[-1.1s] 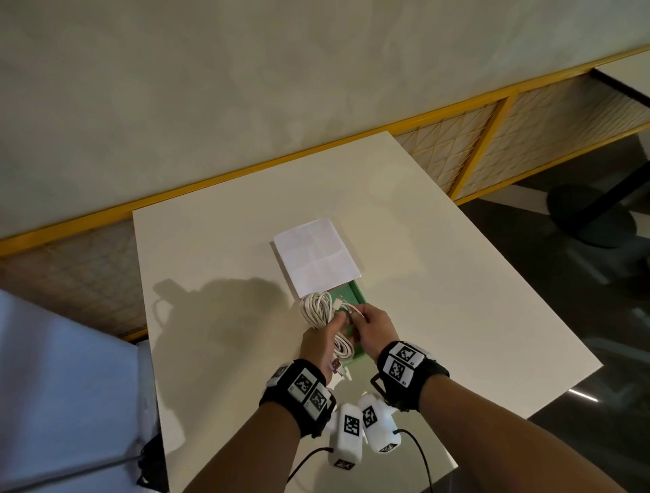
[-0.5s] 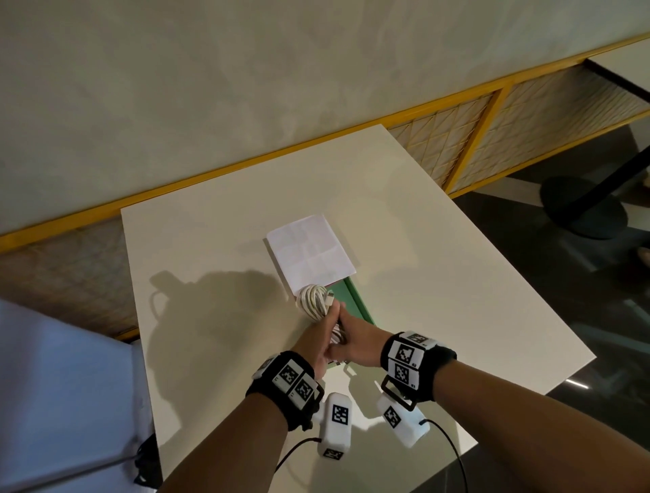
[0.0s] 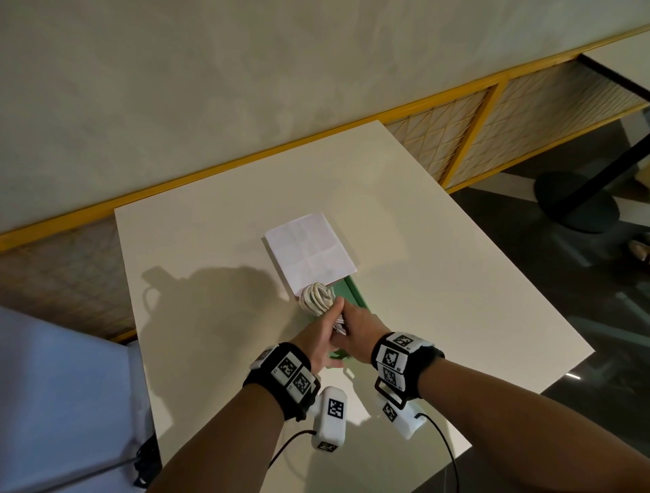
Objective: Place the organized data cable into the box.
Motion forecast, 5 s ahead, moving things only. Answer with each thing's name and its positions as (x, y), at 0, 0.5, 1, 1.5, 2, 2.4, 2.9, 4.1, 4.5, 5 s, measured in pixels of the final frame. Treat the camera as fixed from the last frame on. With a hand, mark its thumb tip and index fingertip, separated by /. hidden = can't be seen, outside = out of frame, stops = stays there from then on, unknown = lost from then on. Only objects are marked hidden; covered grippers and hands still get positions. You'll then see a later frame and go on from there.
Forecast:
coiled white data cable: (322, 306) (335, 304) (325, 298) (325, 296) (325, 294) stops
green box drawer: (343, 310) (343, 310) (343, 310) (343, 310) (343, 310) (343, 310) (343, 310) (331, 305) (332, 305) (326, 293)
left hand: (343, 294)/(355, 308) (287, 289)/(286, 284) (309, 300)/(295, 272) (321, 310)/(296, 274) (317, 307)/(296, 272) (315, 302)/(297, 270) (315, 292)/(295, 272) (312, 291)/(287, 266) (289, 286)/(290, 272) (292, 286)/(291, 272)
right hand: (333, 332)/(334, 312) (357, 321)/(363, 308) (337, 330)/(351, 314) (327, 325)/(345, 307) (329, 322)/(348, 302) (334, 305)/(348, 287) (322, 311)/(338, 300) (339, 301)/(347, 283) (351, 310)/(347, 312) (345, 306)/(343, 288)

